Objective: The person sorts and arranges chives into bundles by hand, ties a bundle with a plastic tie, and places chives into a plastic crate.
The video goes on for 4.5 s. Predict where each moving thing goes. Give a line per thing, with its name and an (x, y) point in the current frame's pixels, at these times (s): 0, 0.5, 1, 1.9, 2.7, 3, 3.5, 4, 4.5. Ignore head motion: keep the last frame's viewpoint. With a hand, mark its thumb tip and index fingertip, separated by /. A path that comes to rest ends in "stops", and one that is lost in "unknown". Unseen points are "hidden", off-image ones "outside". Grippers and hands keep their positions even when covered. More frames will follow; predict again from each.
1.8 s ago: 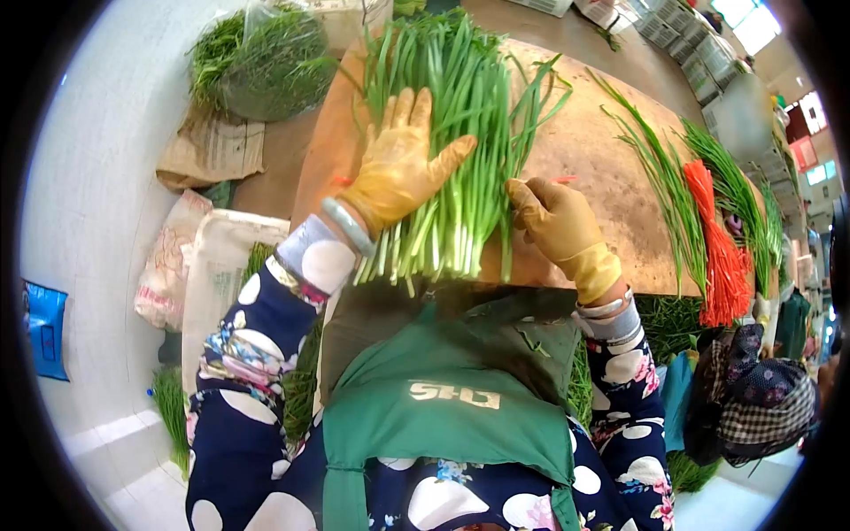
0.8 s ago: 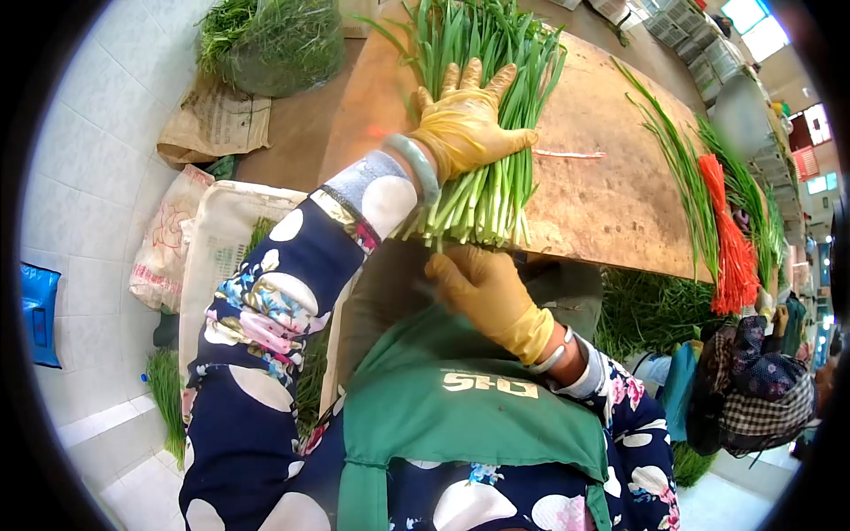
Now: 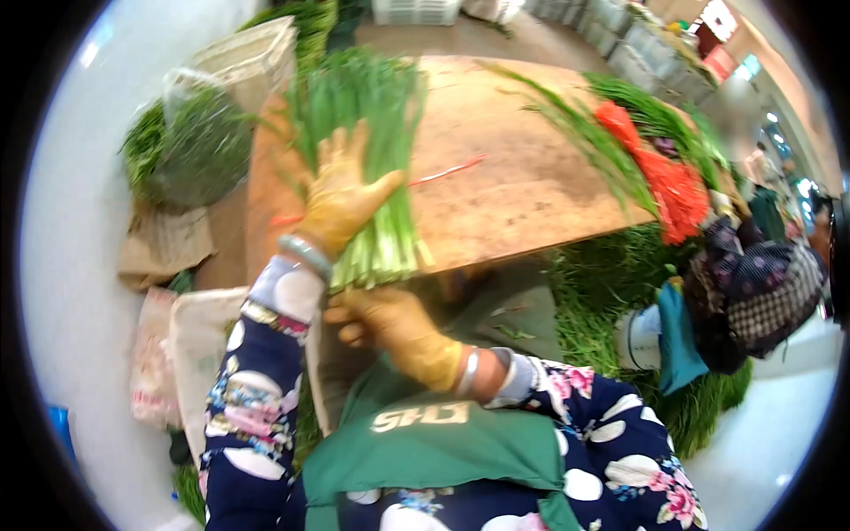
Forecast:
small bunch of green chives: (594, 142) (594, 142) (600, 153) (651, 173) (620, 175) (645, 167) (623, 174) (600, 228) (582, 224)
left hand: (398, 177)/(360, 123) (385, 179)/(354, 123) (390, 162)/(399, 94) (630, 250)/(630, 261) (570, 237)/(582, 249) (557, 191)/(583, 218) (520, 118)/(556, 111) (549, 243)/(559, 246) (573, 260)/(583, 278)
right hand: (351, 284)/(336, 302) (432, 310)/(431, 320) (647, 212)/(650, 199) (606, 289)/(605, 266) (591, 271)/(581, 283) (589, 302)/(584, 303) (557, 248)/(554, 261) (614, 282)/(590, 308) (580, 302)/(565, 324)

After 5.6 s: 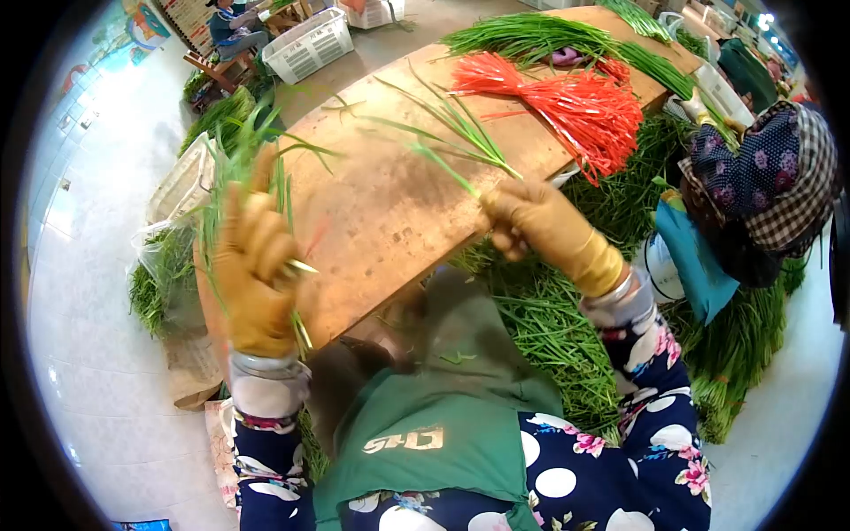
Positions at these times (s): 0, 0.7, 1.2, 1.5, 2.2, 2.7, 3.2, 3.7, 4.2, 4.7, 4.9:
small bunch of green chives: (252, 192) (353, 215) (430, 233) (426, 235) (426, 253) (407, 262) (390, 196) (325, 150) (227, 300) (232, 283) hidden
left hand: (240, 203)/(289, 175) (388, 243)/(413, 236) (471, 268)/(489, 265) (464, 271)/(485, 262) (463, 286)/(487, 286) (442, 330)/(449, 332) (402, 310)/(413, 279) (352, 270)/(356, 264) (239, 409)/(262, 408) (225, 347)/(215, 325) (244, 345)/(235, 319)
right hand: (486, 202)/(490, 228) (502, 174)/(522, 172) (481, 296)/(482, 303) (491, 279)/(466, 291) (575, 330)/(575, 337) (421, 331)/(416, 334) (280, 205)/(284, 229) (235, 200)/(247, 210) (191, 259)/(195, 274) (201, 271)/(214, 279) (190, 282)/(206, 263)

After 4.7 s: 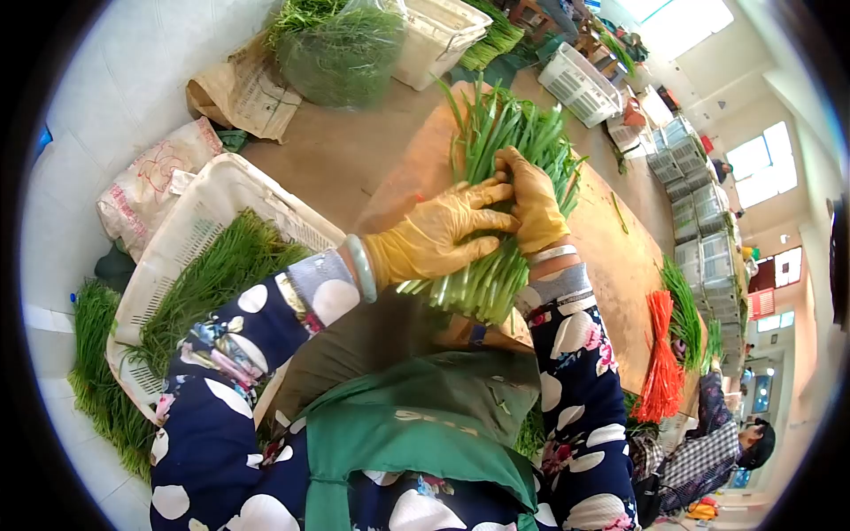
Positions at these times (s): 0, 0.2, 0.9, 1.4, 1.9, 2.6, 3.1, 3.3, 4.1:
left hand: (485, 237)/(507, 216) (477, 250)/(501, 228) (514, 246)/(535, 211) (503, 251)/(519, 216) (432, 222)/(457, 188) (174, 362)/(164, 330) (175, 359)/(158, 325) (182, 362)/(168, 321) (189, 340)/(181, 323)
right hand: (509, 146)/(496, 159) (527, 154)/(529, 158) (474, 303)/(482, 298) (522, 225)/(522, 195) (556, 248)/(564, 202) (477, 358)/(472, 349) (468, 353)/(463, 350) (461, 353)/(457, 350) (443, 349)/(441, 347)

